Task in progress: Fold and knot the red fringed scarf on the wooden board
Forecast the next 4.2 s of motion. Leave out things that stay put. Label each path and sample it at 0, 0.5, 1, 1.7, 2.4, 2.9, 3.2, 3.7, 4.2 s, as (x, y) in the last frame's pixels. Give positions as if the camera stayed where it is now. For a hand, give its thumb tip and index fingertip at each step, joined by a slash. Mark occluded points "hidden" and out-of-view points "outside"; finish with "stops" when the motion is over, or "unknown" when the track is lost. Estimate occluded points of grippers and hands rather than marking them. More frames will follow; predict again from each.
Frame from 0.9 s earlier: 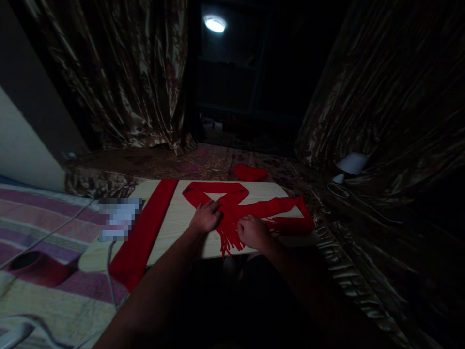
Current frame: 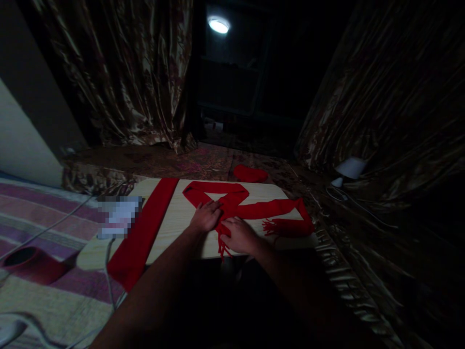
left hand: (220, 212)/(224, 208) (224, 215)/(224, 206) (225, 216)/(223, 206) (224, 215)/(223, 206) (225, 215)/(223, 205) (225, 215)/(223, 205) (225, 215)/(223, 206) (214, 207)/(217, 203) (217, 213)/(222, 212)
right hand: (222, 236)/(220, 226) (225, 237)/(227, 238) (233, 215)/(233, 204) (238, 216)/(236, 215) (239, 216)/(237, 212) (240, 215)/(238, 211) (239, 215)/(239, 210) (242, 214)/(239, 211) (240, 220)/(237, 215)

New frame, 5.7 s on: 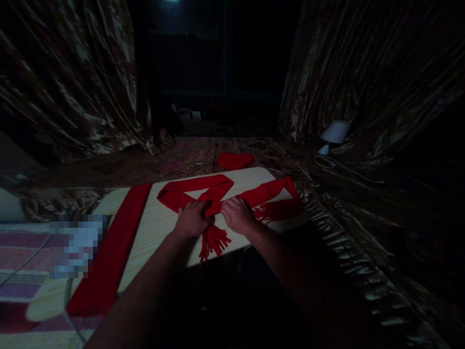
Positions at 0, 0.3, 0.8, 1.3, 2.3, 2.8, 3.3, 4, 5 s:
red fringed scarf: (214, 202) (213, 205) (209, 204) (209, 201) (210, 200) (208, 200) (209, 201) (210, 201) (200, 201)
left hand: (211, 216)/(210, 201) (208, 221)/(208, 205) (192, 229)/(206, 212) (194, 226)/(208, 214) (200, 227)/(208, 210) (201, 225)/(207, 209) (205, 222)/(207, 211) (204, 219)/(205, 211) (188, 196)/(194, 200)
right hand: (222, 211)/(222, 210) (222, 216)/(220, 212) (221, 215)/(220, 213) (231, 208)/(225, 210) (222, 211)/(224, 209) (211, 215)/(218, 206) (214, 212)/(218, 208) (230, 207)/(226, 207) (192, 227)/(187, 226)

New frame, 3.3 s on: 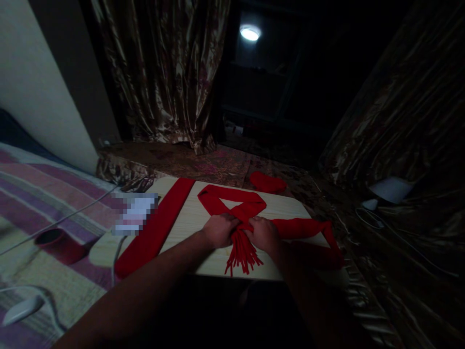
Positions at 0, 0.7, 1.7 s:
left hand: (236, 236)/(239, 225) (235, 232)/(237, 225) (227, 205)/(229, 210)
right hand: (245, 229)/(249, 227) (260, 230)/(256, 229) (224, 236)/(218, 233)

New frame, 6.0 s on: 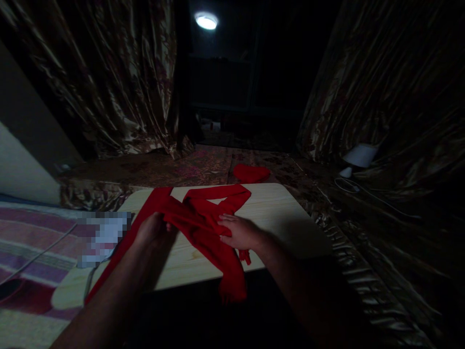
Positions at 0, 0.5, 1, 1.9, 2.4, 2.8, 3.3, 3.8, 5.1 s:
red fringed scarf: (207, 223) (202, 215) (217, 205) (228, 208) (231, 203) (230, 208) (232, 208) (235, 206) (236, 205)
right hand: (222, 239)/(216, 224) (229, 236)/(218, 225) (227, 233)/(222, 226) (257, 197)/(258, 186) (297, 165)/(299, 162) unknown

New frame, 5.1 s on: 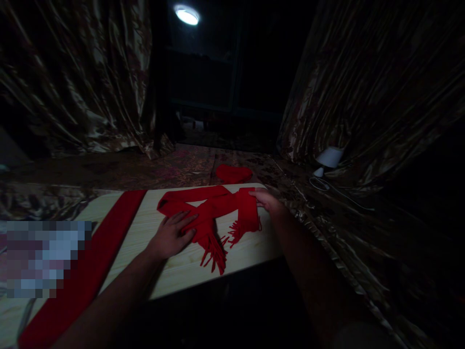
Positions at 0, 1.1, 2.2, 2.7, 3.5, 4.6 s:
red fringed scarf: (216, 207) (213, 208) (207, 212) stops
left hand: (193, 230)/(196, 215) (193, 229)/(196, 214) (194, 228)/(191, 210) (177, 218)/(180, 215) (174, 217)/(173, 220) (177, 217)/(176, 220)
right hand: (246, 193)/(247, 192) (252, 200)/(250, 200) (247, 211)/(244, 208) (260, 211)/(257, 210) (257, 211)/(255, 212) (256, 211)/(255, 213)

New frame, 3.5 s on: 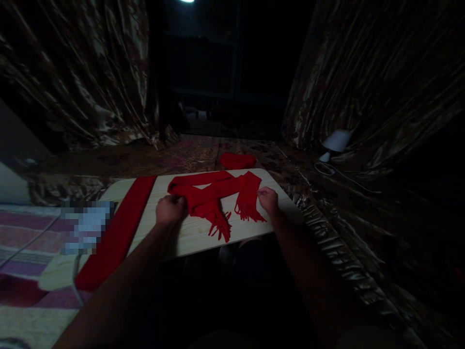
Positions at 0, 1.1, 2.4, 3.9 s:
left hand: (182, 198)/(181, 200) (185, 197)/(184, 201) (186, 198)/(185, 201) (201, 208)/(197, 194)
right hand: (258, 192)/(256, 193) (257, 192)/(257, 194) (257, 193)/(256, 194) (218, 195)/(213, 187)

